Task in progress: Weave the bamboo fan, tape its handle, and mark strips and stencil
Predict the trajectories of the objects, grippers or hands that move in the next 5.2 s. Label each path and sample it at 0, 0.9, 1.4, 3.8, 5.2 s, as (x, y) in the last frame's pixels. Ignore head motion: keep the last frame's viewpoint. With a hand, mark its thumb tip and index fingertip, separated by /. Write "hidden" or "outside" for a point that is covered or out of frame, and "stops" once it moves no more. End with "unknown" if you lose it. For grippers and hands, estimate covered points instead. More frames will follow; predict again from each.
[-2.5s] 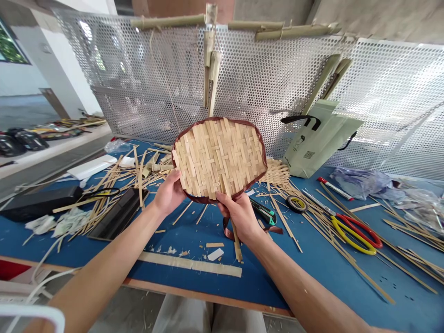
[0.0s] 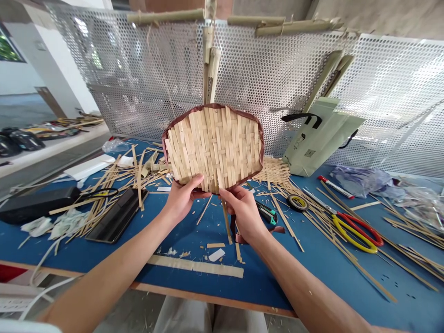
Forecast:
woven bamboo fan with brown trim: (214, 151) (201, 145) (186, 129) (181, 126) (190, 140)
brown ribbon strip: (239, 224) (232, 196) (207, 206) (206, 217) (204, 210)
left hand: (205, 175)/(200, 171) (199, 170)/(192, 163) (188, 162)/(180, 161) (184, 162)/(181, 162) (186, 166)/(182, 162)
right hand: (218, 186)/(220, 194) (224, 190)/(220, 200) (206, 206)/(198, 216) (207, 203)/(198, 216) (198, 216)/(193, 219)

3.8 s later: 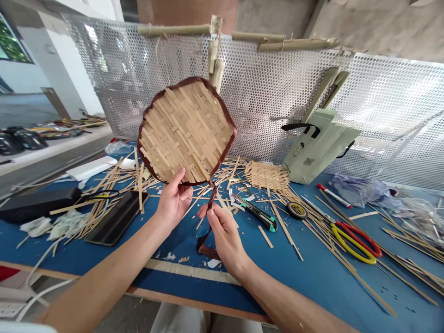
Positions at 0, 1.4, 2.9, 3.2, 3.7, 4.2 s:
woven bamboo fan with brown trim: (186, 132) (193, 145) (211, 154) (210, 154) (207, 154) (192, 151)
brown ribbon strip: (207, 222) (205, 214) (208, 234) (207, 234) (210, 236) (211, 228)
left hand: (187, 166)/(184, 166) (189, 170)/(185, 167) (218, 189)/(217, 190) (217, 189)/(211, 177) (214, 187)/(208, 175) (204, 179)/(198, 180)
right hand: (208, 208)/(199, 221) (198, 221)/(193, 224) (204, 206)/(207, 223) (207, 209)/(210, 225) (211, 206)/(214, 221) (212, 203)/(215, 217)

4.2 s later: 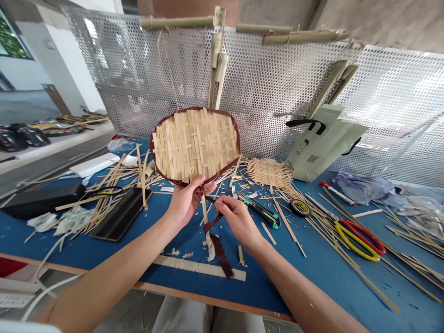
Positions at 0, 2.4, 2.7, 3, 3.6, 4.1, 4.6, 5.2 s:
woven bamboo fan with brown trim: (196, 147) (199, 144) (201, 147) (198, 145) (182, 145) (185, 146) (193, 146) (198, 148)
brown ribbon strip: (215, 225) (225, 203) (223, 203) (223, 207) (218, 209) (226, 202) (224, 208) (222, 209)
left hand: (208, 176)/(202, 176) (218, 185)/(210, 176) (219, 182)/(212, 174) (220, 182)/(212, 172) (207, 171)/(199, 163) (207, 172)/(204, 167) (212, 179)/(209, 172) (218, 184)/(212, 175)
right hand: (216, 200)/(219, 214) (221, 200)/(220, 206) (220, 200)/(216, 205) (214, 202)/(209, 204) (214, 206)/(212, 210) (219, 197)/(224, 209) (215, 205)/(214, 212) (210, 203)/(210, 207)

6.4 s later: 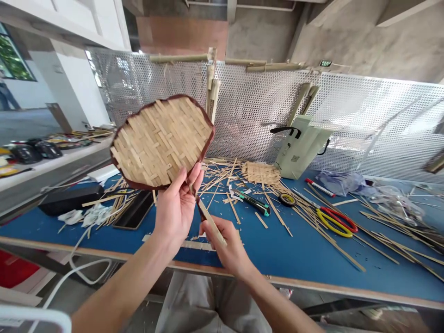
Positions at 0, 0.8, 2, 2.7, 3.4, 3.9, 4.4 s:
woven bamboo fan with brown trim: (162, 143) (169, 153) (175, 140) (155, 144) (134, 141) (134, 138) (147, 145)
brown ribbon strip: (202, 215) (212, 223) (222, 222) (228, 218) (228, 229) (222, 236) (230, 237)
left hand: (188, 169)/(185, 160) (195, 176)/(189, 166) (203, 168)/(199, 159) (200, 172)/(184, 161) (186, 171)/(176, 167) (186, 168)/(176, 166) (183, 171)/(181, 166)
right hand: (200, 221)/(201, 240) (217, 214)/(219, 229) (227, 213)/(227, 232) (243, 214)/(241, 236) (239, 228)/(240, 251) (219, 244)/(207, 261) (241, 237)/(224, 252)

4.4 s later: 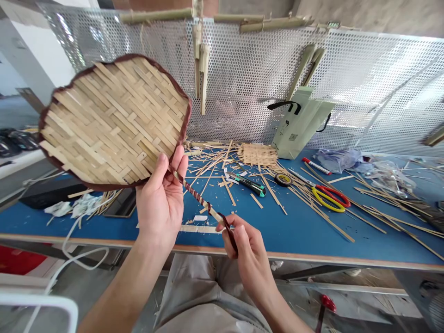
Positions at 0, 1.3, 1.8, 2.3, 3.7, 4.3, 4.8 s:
woven bamboo fan with brown trim: (116, 123) (143, 121) (141, 125) (143, 122) (134, 136) (136, 136) (93, 128)
brown ribbon strip: (222, 220) (217, 229) (215, 217) (215, 220) (210, 215) (211, 222) (215, 216)
left hand: (166, 153)/(163, 148) (194, 162)/(181, 150) (189, 162)/(177, 149) (193, 164)/(181, 150) (174, 162)/(174, 156) (175, 165)/(173, 154) (170, 162)/(153, 154)
right hand: (233, 219)/(217, 234) (211, 214)/(211, 235) (216, 210)/(215, 222) (217, 212)/(215, 230) (233, 217)/(211, 239) (216, 224)/(219, 237) (223, 220)/(220, 229)

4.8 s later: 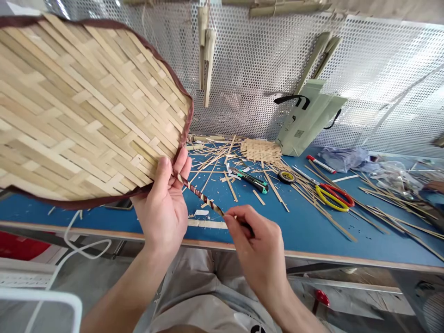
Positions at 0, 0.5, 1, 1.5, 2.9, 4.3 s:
woven bamboo fan with brown trim: (90, 113) (110, 123) (87, 111) (80, 131) (180, 156) (188, 177)
brown ribbon strip: (218, 211) (213, 217) (217, 216) (219, 210) (209, 207) (206, 215)
left hand: (173, 153)/(154, 145) (163, 153)/(161, 144) (159, 150)/(145, 143) (146, 161)/(141, 152) (202, 173)/(199, 166) (207, 228)/(210, 235)
right hand: (226, 215)/(223, 224) (221, 221)/(216, 231) (231, 219)/(226, 232) (225, 222)/(219, 235) (207, 207)/(210, 215) (202, 214)/(205, 222)

